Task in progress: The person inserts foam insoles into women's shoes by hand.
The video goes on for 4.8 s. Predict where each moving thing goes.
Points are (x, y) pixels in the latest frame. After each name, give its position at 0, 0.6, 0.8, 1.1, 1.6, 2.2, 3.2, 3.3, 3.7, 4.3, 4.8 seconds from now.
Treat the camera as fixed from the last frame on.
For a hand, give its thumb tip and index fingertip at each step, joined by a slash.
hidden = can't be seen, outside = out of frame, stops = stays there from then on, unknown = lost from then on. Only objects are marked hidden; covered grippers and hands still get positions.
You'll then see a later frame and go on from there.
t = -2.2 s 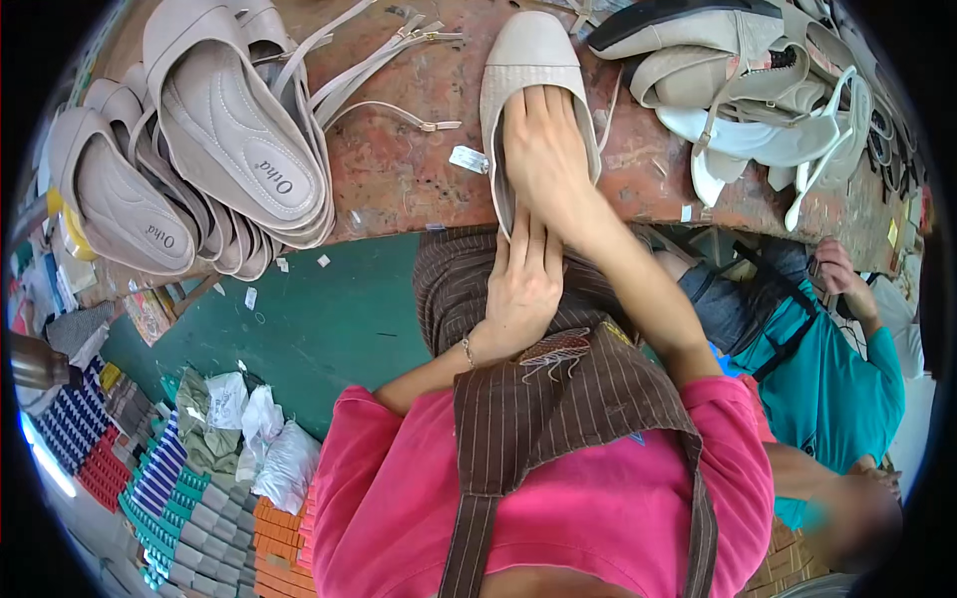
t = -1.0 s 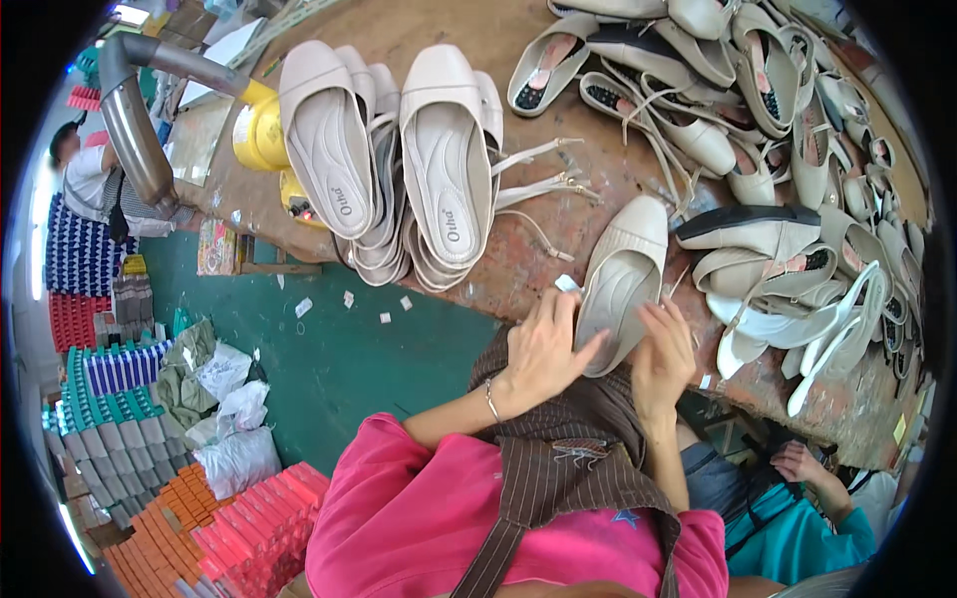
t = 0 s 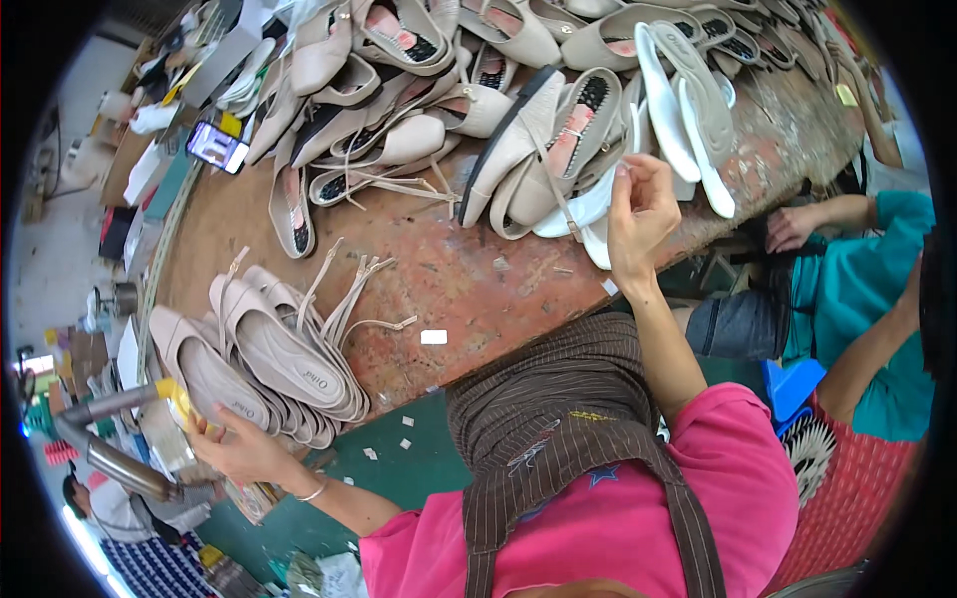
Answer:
beige slingback shoe: (565, 142) (565, 142) (565, 142) (565, 142) (409, 116) (469, 310) (479, 327) (479, 328) (479, 332) (476, 325) (484, 310)
beige slingback shoe: (508, 145) (525, 107) (460, 177) stops
beige foam insole: (591, 202) (610, 193) (605, 198) (617, 206) (644, 232) (608, 244) (476, 328) (475, 329) (468, 332) (471, 328) (451, 346)
left hand: (213, 404)/(191, 415) (530, 130)/(517, 91) (357, 106)/(366, 84) (486, 114)/(487, 89) (411, 150)/(403, 148) (491, 352)/(500, 352) (429, 367)/(401, 352) (428, 367)/(402, 352) (425, 358)/(412, 351) (408, 358)/(412, 363) (519, 397)/(504, 413)
right hand: (613, 174)/(624, 156) (625, 206)/(625, 197) (619, 214)/(620, 201) (629, 228)/(637, 201) (660, 253)/(662, 227) (661, 231)/(662, 201) (464, 352)/(441, 348) (462, 353)/(440, 349) (460, 353)/(440, 346) (477, 344)/(461, 333) (470, 305)/(455, 271)

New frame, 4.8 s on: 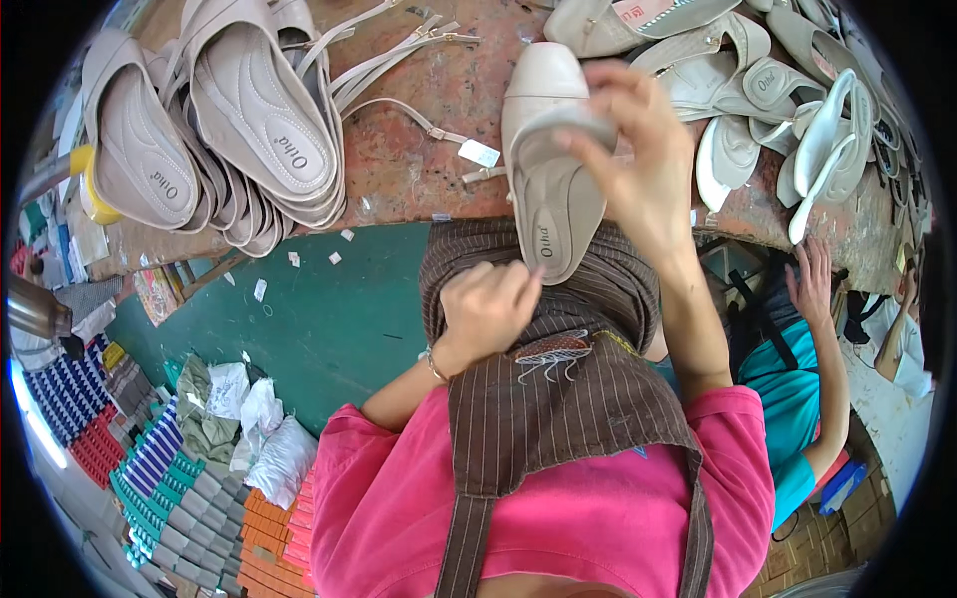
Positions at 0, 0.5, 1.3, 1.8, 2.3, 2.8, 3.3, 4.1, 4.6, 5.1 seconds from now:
beige slingback shoe: (550, 157) (554, 149) (548, 141) (537, 134) (127, 68) (143, 98) stops
beige slingback shoe: (700, 64) (700, 64) (700, 64) (700, 64) (700, 64) (700, 64) (700, 64) (670, 124) (574, 190) (556, 185)
beige foam insole: (559, 187) (555, 177) (551, 173) (514, 165) (382, 133) (151, 129) stops
beige foam insole: hidden hidden hidden hidden (836, 150) (852, 152) (724, 180) (738, 171) (602, 208) (562, 189)
left hand: (542, 278)/(516, 288) (554, 280)/(551, 239) (549, 273)/(552, 236) (553, 253)/(539, 207) (171, 205)/(135, 170) (286, 114)/(264, 128) (591, 9)/outside (583, 88)/(631, 67) (456, 180)/(437, 142) (467, 162)/(454, 143)
right hand: (574, 145)/(584, 96) (530, 179)/(526, 137) (525, 160)/(524, 125) (515, 189)/(511, 179) (797, 166)/(823, 164) (858, 171)/(860, 167) (736, 137)/(728, 109) (778, 139)/(733, 119) (560, 216)/(547, 191) (515, 188)/(500, 163)

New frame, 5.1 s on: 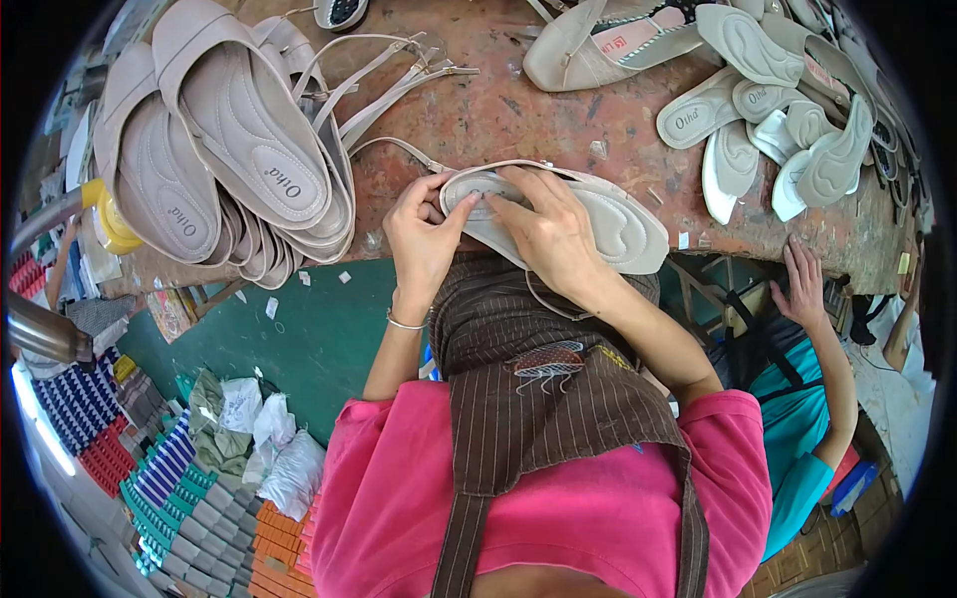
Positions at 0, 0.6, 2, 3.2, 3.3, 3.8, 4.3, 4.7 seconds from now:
beige slingback shoe: (550, 218) (563, 225) (622, 178) (624, 152) (614, 152) (97, 164) (146, 155) (146, 155)
beige foam insole: (556, 221) (570, 226) (620, 204) (618, 175) (608, 180) (391, 147) (154, 175) (154, 175)
beige foam insole: (751, 45) (751, 45) (751, 45) (751, 45) (751, 45) (736, 57) (734, 197) (717, 244)
left hand: (465, 198)/(452, 179) (467, 197)/(461, 194) (584, 305)/(600, 279) (609, 268)/(608, 232) (620, 250)/(611, 225) (155, 243)/(132, 248) (282, 113)/(261, 97) outside
right hand: (511, 223)/(496, 200) (558, 245)/(537, 219) (590, 190)/(597, 141) (602, 178)/(596, 157) (670, 135)/(662, 109) (770, 81)/(755, 68) (758, 154)/(707, 119) (746, 202)/(707, 161)

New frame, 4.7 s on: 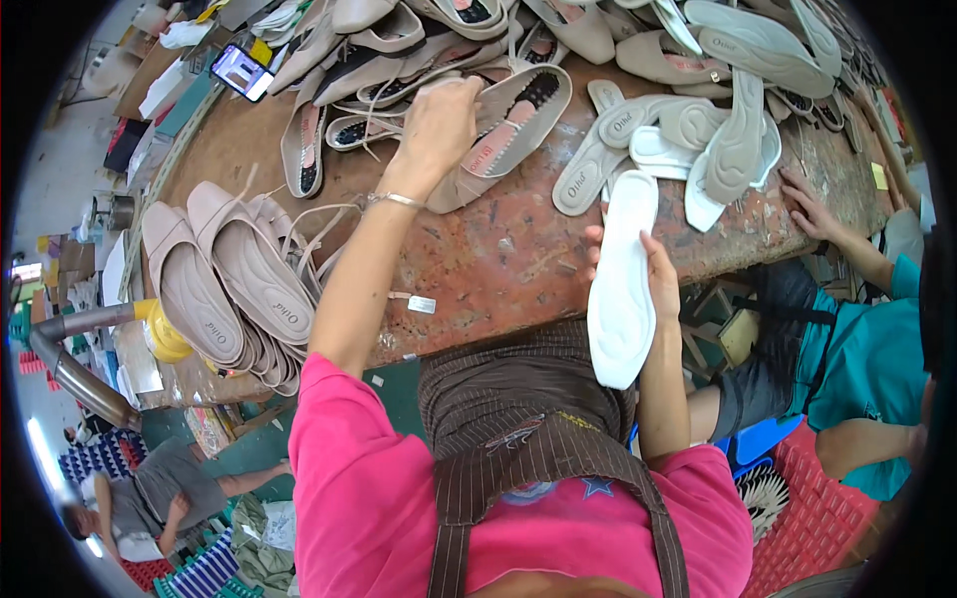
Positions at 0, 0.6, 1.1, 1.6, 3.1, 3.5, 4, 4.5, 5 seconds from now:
beige slingback shoe: (501, 138) (488, 266) (490, 271) (490, 271) (506, 236) (516, 240) (432, 251) (344, 259) (344, 259)
beige slingback shoe: (467, 12) (467, 12) (467, 12) (467, 12) (467, 12) (467, 12) (467, 12) (467, 12) outside
beige foam insole: (622, 278) (532, 272) (484, 273) (488, 272) (506, 257) (517, 260) (435, 272) (348, 276) (348, 276)
beige foam insole: (736, 138) (736, 138) (736, 138) (736, 138) (736, 138) (736, 138) (697, 124) (691, 112) (689, 243)
left hand: (478, 108)/(467, 99) (477, 343)/(470, 335) (438, 297)/(420, 286) (418, 284)/(419, 292) (534, 348)/(532, 319) (545, 348)/(535, 315) (458, 324)/(452, 325) (431, 143)/(411, 131) (452, 30)/(437, 7)
right hand: (649, 229)/(604, 211) (518, 294)/(497, 274) (468, 297)/(454, 286) (479, 311)/(456, 302) (509, 248)/(515, 216) (514, 238)/(520, 224) (701, 131)/(725, 123) (703, 128)/(717, 115) (721, 209)/(676, 181)

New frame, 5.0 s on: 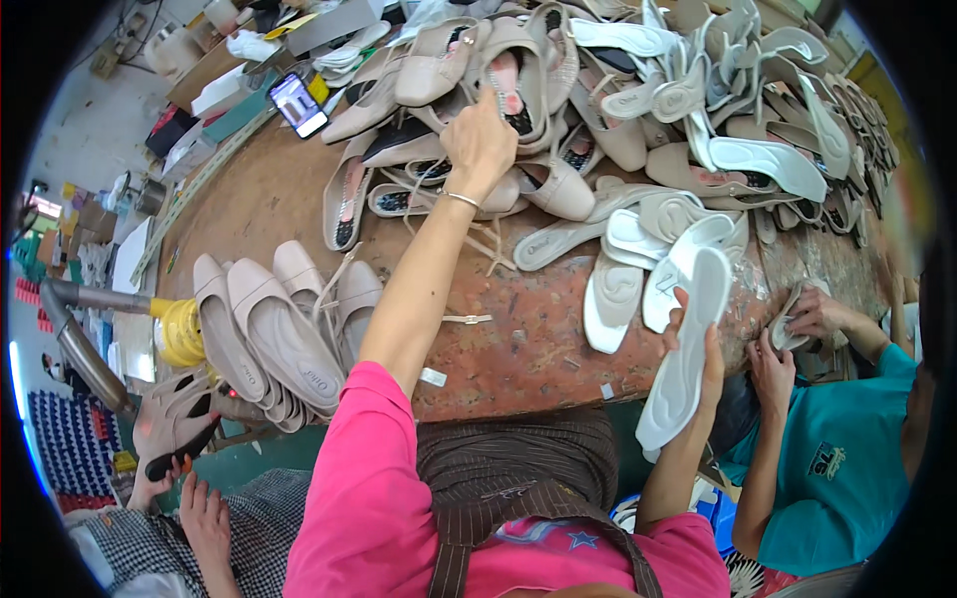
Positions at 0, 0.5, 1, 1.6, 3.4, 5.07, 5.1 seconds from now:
beige slingback shoe: (511, 82) (516, 158) (559, 318) (519, 358) (519, 327) (379, 320) (377, 322)
beige foam insole: (683, 351) (661, 352) (694, 363) (529, 366) (521, 349) (382, 339) (380, 339)
left hand: (495, 118)/(484, 91) (467, 194)/(470, 171) (478, 297)/(491, 282) (450, 377)/(429, 352) (538, 441)/(537, 408) (411, 382)/(403, 373) (409, 384)/(401, 375)
right hand: (717, 321)/(680, 290) (707, 310)/(662, 282) (726, 344)/(698, 309) (511, 385)/(496, 371) (525, 360)/(525, 318) (688, 223)/(710, 215) (697, 216)/(719, 206)

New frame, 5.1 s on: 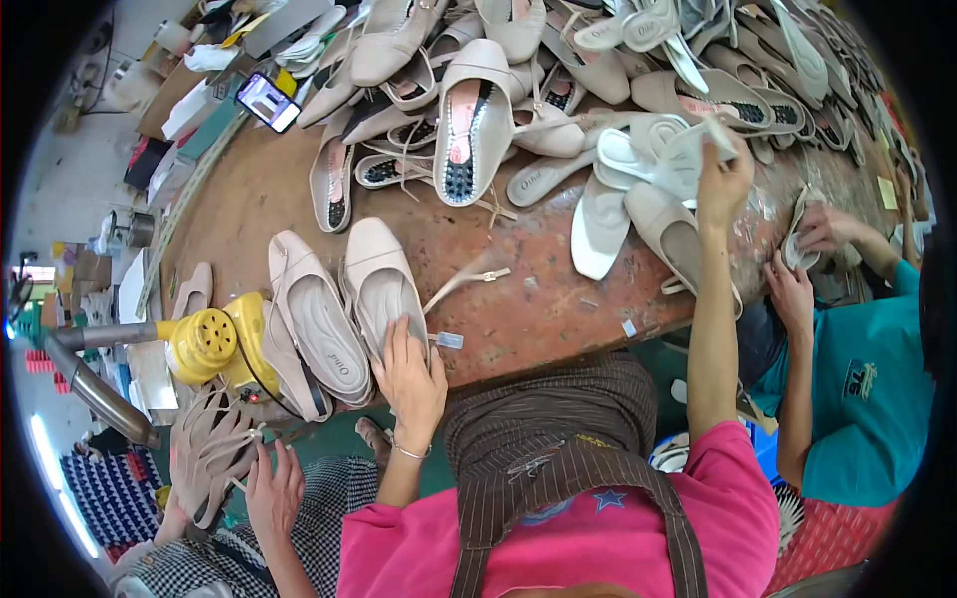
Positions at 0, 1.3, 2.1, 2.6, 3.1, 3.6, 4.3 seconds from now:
beige slingback shoe: hidden (524, 78) (481, 463) (500, 571) hidden hidden hidden
beige foam insole: (692, 157) (612, 303) (593, 287) (576, 270) (586, 318) (595, 361) (611, 333)
left hand: (427, 353)/(418, 345) (536, 135)/(515, 83) (468, 526)/(465, 472) (497, 573)/(498, 568) (490, 502)/(488, 507) (491, 206)/(487, 193) (527, 61)/(536, 48)
right hand: (692, 140)/(712, 129) (631, 234)/(586, 250) (596, 220)/(557, 246) (530, 219)/(505, 230) (536, 277)/(514, 291) (578, 312)/(566, 313) (616, 274)/(574, 290)

